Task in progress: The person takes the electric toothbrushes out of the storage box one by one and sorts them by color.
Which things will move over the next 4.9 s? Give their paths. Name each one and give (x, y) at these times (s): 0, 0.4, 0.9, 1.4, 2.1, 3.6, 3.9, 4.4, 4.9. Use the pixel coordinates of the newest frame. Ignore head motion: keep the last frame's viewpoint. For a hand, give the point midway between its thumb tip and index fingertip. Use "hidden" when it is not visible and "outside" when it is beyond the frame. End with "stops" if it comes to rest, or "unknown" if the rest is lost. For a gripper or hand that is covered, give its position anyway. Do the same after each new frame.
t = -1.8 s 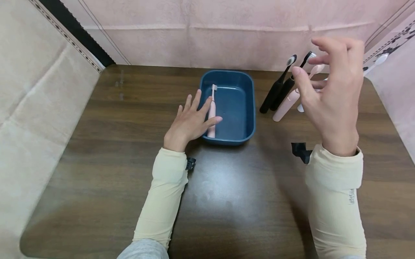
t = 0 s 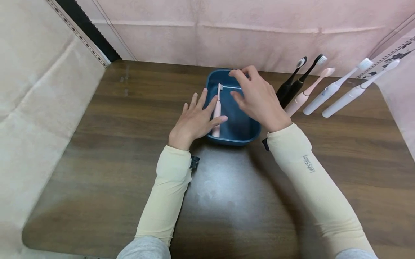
pink electric toothbrush: (217, 113) (217, 113) (217, 113) (216, 112) (223, 113) (237, 80) (243, 71) (251, 66) (283, 60)
right hand: (229, 83) (220, 97) (212, 106) (211, 110) (215, 115) (229, 83) (234, 78) (239, 74) (271, 64)

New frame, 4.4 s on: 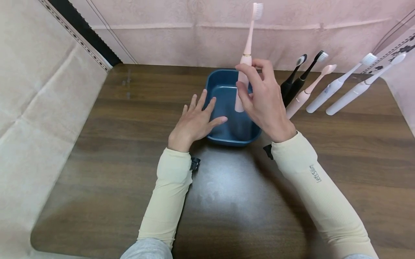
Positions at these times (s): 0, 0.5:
pink electric toothbrush: (245, 66) (277, 60)
right hand: (237, 75) (269, 63)

